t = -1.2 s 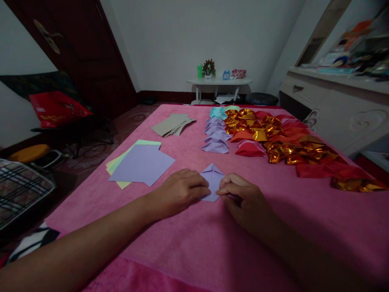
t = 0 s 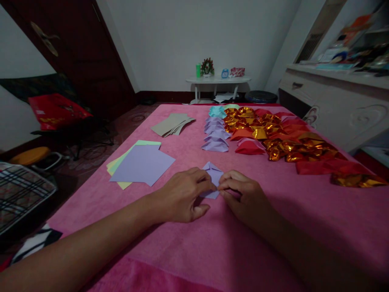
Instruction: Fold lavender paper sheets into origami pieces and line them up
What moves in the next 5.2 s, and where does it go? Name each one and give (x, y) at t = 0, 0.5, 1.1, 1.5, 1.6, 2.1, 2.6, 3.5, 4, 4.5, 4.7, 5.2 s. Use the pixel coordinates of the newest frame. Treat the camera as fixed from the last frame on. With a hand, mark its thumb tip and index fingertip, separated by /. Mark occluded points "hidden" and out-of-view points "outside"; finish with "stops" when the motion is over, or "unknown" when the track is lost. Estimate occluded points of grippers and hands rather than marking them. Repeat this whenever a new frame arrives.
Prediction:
left hand: (207, 205)/(215, 191) (204, 199)/(210, 202) (207, 187)/(206, 190) (207, 186)/(202, 191) (208, 186)/(201, 191) (209, 187)/(203, 190) (208, 187)/(203, 190) (213, 192)/(207, 190) (210, 198)/(215, 198) (204, 205)/(214, 206) (206, 209)/(213, 208) (207, 212)/(216, 209)
right hand: (225, 190)/(218, 195) (225, 193)/(218, 195) (225, 194)/(222, 200) (225, 195)/(222, 201) (225, 194)/(223, 201) (225, 195)/(216, 191) (225, 195)/(219, 190) (226, 195)/(217, 187) (225, 195)/(222, 199) (226, 196)/(226, 201) (225, 198)/(226, 202) (225, 192)/(228, 200)

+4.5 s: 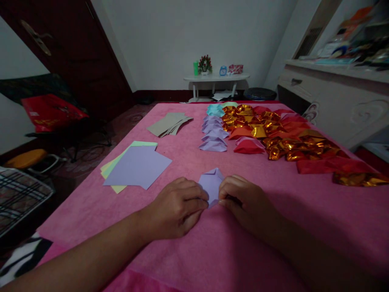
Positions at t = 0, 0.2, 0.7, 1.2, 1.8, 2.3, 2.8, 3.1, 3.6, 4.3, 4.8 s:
left hand: (202, 210)/(212, 209) (203, 214)/(211, 212) (204, 216)/(214, 213) (206, 212)/(214, 211) (205, 220)/(213, 218) (207, 218)/(213, 217) (205, 216)/(210, 219) (205, 217)/(209, 219) (207, 223)/(214, 221) (208, 220)/(216, 222) (197, 217)/(214, 216)
right hand: (225, 199)/(224, 205) (224, 200)/(225, 206) (224, 195)/(227, 203) (223, 194)/(227, 202) (223, 200)/(222, 206) (222, 195)/(222, 201) (224, 198)/(225, 204) (225, 198)/(226, 203) (227, 196)/(223, 201) (225, 195)/(222, 200) (225, 204)/(216, 206)

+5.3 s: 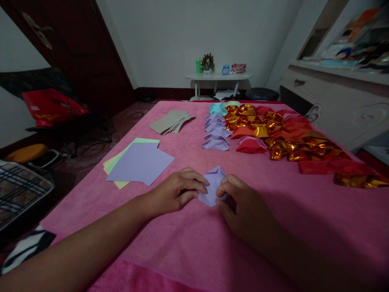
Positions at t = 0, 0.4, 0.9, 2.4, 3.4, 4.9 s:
folded lavender origami piece: (212, 186) (214, 185) (215, 185) (216, 181) (220, 194) (214, 187)
left hand: (202, 196)/(210, 196) (208, 193)/(209, 198) (212, 193)/(209, 195) (213, 188)/(214, 172) (209, 200)/(214, 194) (204, 192)/(201, 197)
right hand: (224, 201)/(221, 201) (229, 203)/(222, 201) (228, 203)/(222, 200) (219, 204)/(210, 205) (237, 195)/(235, 199) (229, 188)/(229, 196)

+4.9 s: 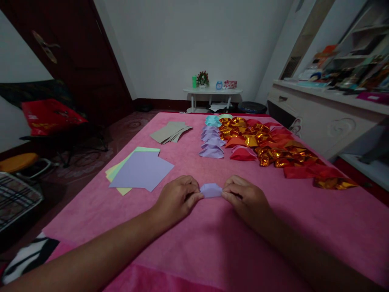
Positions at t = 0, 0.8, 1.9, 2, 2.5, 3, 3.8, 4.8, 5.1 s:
folded lavender origami piece: (211, 191) (209, 182) (206, 167) (206, 167) (207, 167) (206, 162) (208, 163) (209, 165) (206, 167)
left hand: (203, 196)/(200, 200) (209, 184)/(202, 184) (199, 161)/(199, 169) (198, 160)/(197, 170) (201, 160)/(203, 164) (206, 167)/(203, 158) (196, 163)/(202, 157) (203, 163)/(197, 167) (200, 161)/(196, 164)
right hand: (225, 191)/(224, 199) (215, 181)/(220, 184) (214, 163)/(217, 172) (213, 163)/(218, 173) (216, 161)/(216, 165) (212, 164)/(212, 160) (214, 167)/(212, 159) (218, 165)/(217, 167) (216, 164)/(215, 168)

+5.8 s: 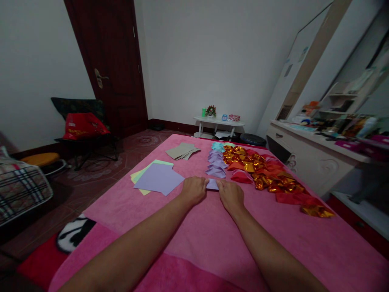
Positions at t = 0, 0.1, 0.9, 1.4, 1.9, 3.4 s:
folded lavender origami piece: (211, 185) (212, 185) (211, 182) (213, 184) (216, 183) (296, 207)

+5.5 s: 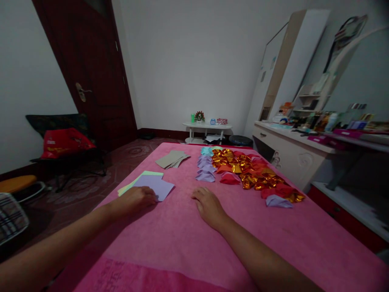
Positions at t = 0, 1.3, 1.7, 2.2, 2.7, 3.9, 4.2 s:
lavender paper sheet: (156, 187) (198, 213) (198, 205) (195, 202) (204, 183) (204, 192) (204, 193)
left hand: (157, 201)/(155, 203) (190, 228)/(197, 224) (190, 209)/(184, 212) (189, 208)/(186, 200) (199, 184)/(193, 193) (198, 189)/(190, 197) (198, 190)/(192, 198)
right hand: (198, 201)/(192, 200) (220, 226)/(210, 227) (210, 204)/(215, 211) (203, 193)/(206, 198) (217, 180)/(216, 186) (211, 186)/(217, 193) (210, 186)/(216, 193)

